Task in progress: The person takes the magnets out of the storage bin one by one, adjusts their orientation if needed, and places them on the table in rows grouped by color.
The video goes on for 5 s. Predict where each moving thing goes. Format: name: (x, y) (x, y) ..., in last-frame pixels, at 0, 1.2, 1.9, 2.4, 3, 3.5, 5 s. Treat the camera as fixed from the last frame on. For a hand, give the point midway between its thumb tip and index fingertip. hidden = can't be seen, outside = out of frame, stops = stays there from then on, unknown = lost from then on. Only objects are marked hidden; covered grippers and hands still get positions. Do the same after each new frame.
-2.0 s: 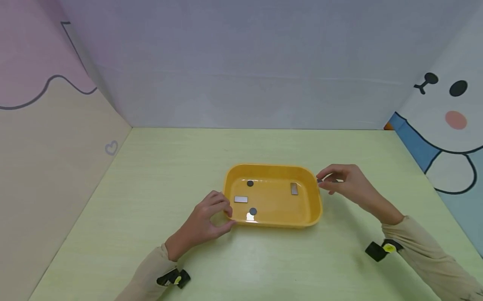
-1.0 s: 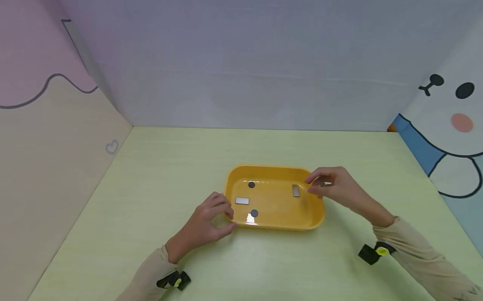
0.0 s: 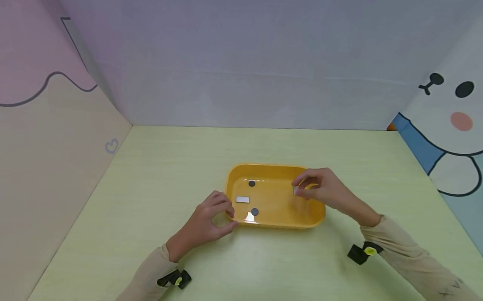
round black magnet: (254, 212) (254, 212) (254, 212) (254, 212) (255, 213) (256, 215) (269, 209)
right hand: (294, 190) (272, 199) (259, 205) (253, 210) (253, 215) (253, 216) (268, 209)

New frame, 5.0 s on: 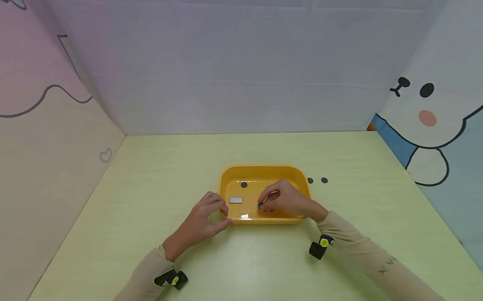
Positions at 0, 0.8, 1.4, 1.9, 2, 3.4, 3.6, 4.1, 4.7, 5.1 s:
round black magnet: (260, 206) (275, 198) (293, 192) (306, 188) (307, 187) (331, 180) (334, 180) (339, 180) stops
right hand: (260, 205) (275, 197) (294, 191) (307, 187) (309, 187) (331, 180) (334, 179) (338, 179) stops

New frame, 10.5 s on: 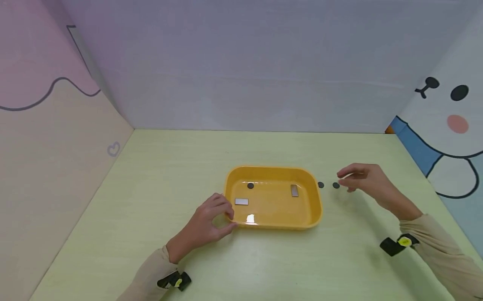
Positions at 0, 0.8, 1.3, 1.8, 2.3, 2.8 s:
right hand: (338, 178) (322, 177) (311, 175) (300, 174) (291, 174) (281, 173)

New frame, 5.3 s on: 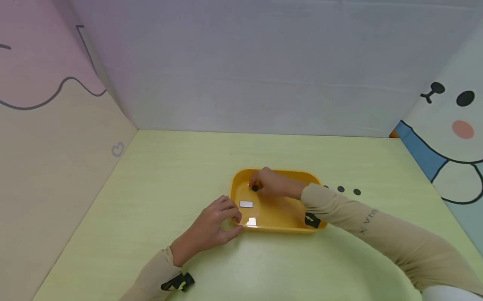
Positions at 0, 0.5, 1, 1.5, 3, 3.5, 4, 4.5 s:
round black magnet: (255, 188) (257, 190) (258, 194) hidden (273, 188) (291, 189) (301, 188) (310, 188)
right hand: (252, 189) (253, 189) (255, 195) (256, 198) (272, 190) (290, 192) (299, 191) (309, 190)

